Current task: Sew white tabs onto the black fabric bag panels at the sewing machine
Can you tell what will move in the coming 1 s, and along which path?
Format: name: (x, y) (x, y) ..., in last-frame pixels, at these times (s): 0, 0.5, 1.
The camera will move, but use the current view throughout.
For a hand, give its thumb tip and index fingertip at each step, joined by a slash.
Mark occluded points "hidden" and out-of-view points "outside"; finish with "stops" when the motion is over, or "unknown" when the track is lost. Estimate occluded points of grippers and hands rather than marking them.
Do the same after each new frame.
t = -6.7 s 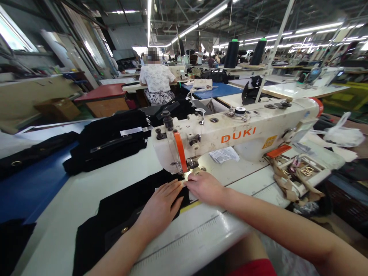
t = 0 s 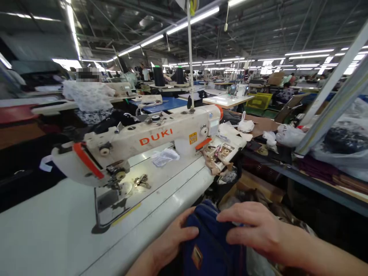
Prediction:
left hand: (202, 229)/(209, 209) (210, 243)/(205, 223) (195, 243)/(197, 236)
right hand: (235, 238)/(227, 241) (242, 235)/(232, 238) (232, 233)/(235, 242)

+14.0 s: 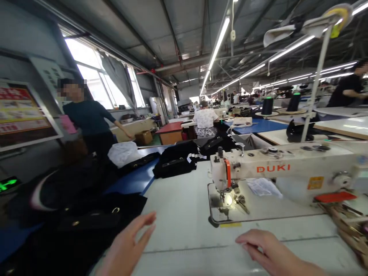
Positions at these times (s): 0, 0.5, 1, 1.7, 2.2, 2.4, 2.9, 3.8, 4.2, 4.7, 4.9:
black fabric bag panel: (95, 220) (99, 223) (97, 203) (177, 221) (188, 217) (188, 213) (190, 210) (193, 211) (190, 217) stops
small white tab: hidden hidden hidden hidden hidden hidden (278, 187) (247, 212) (226, 231) (224, 221) (225, 219)
left hand: (153, 225)/(155, 216) (109, 231)/(111, 216) (99, 196)/(100, 194) (192, 236)/(201, 223) (207, 238)/(211, 219) (207, 233)/(208, 213) (209, 224)/(211, 210) (235, 238)/(240, 224) (216, 232)/(224, 230) (216, 226)/(223, 223) (218, 226)/(226, 224)
right hand: (247, 245)/(236, 246) (235, 229)/(231, 232) (235, 230)/(231, 233) (236, 225)/(230, 228) (244, 215)/(237, 215) (266, 193)/(260, 192) (281, 193)/(276, 194) (243, 228)/(242, 236) (226, 224)/(225, 228) (224, 216)/(225, 219) (222, 218)/(225, 217)

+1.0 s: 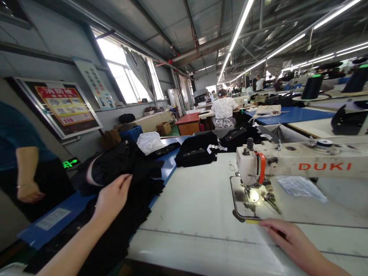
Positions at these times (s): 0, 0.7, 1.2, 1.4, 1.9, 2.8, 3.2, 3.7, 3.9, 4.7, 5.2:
black fabric bag panel: (132, 184) (201, 208) (211, 206) (211, 202) (212, 199) (219, 203) (216, 207) (216, 207) (216, 207) (212, 204) (213, 203)
small white tab: hidden hidden hidden hidden (320, 187) (280, 211) (255, 227) (252, 217) (253, 215) (246, 199) (250, 200)
left hand: (133, 179)/(134, 177) (216, 224)/(224, 213) (231, 228)/(235, 211) (231, 224)/(232, 204) (232, 215)/(233, 202) (267, 237)/(274, 223) (245, 227)/(253, 226) (245, 221)/(252, 219) (246, 221)/(255, 220) (243, 200)/(246, 202) (245, 202)/(250, 205)
right hand: (264, 228)/(258, 229) (266, 222)/(258, 224) (276, 213)/(266, 212) (304, 192)/(294, 190) (323, 194)/(316, 195) (278, 229)/(275, 236) (256, 221)/(252, 223) (253, 212)/(252, 214) (250, 213)/(252, 212) (255, 219)/(249, 213) (258, 224)/(249, 216)

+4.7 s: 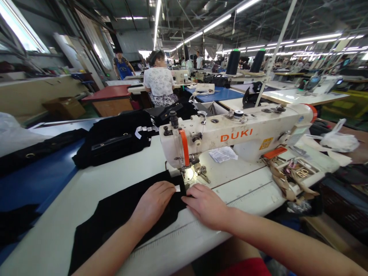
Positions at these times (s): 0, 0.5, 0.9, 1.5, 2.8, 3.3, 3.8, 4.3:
black fabric bag panel: (127, 219) (128, 218) (128, 217) (128, 217) (136, 206) (134, 205) (135, 202) (126, 213)
small white tab: (178, 188) (182, 187) (183, 187) (183, 187) (185, 178) (184, 176) (184, 173) (178, 180)
left hand: (173, 191)/(178, 191) (177, 192)/(183, 192) (177, 192)/(183, 191) (177, 192)/(184, 191) (183, 191)/(185, 180) (182, 190)/(184, 180) (182, 187)/(184, 177) (177, 196)/(180, 182)
right hand: (187, 206)/(182, 201) (189, 210)/(182, 205) (189, 211)/(182, 204) (190, 211)/(183, 204) (189, 183)/(189, 184) stops

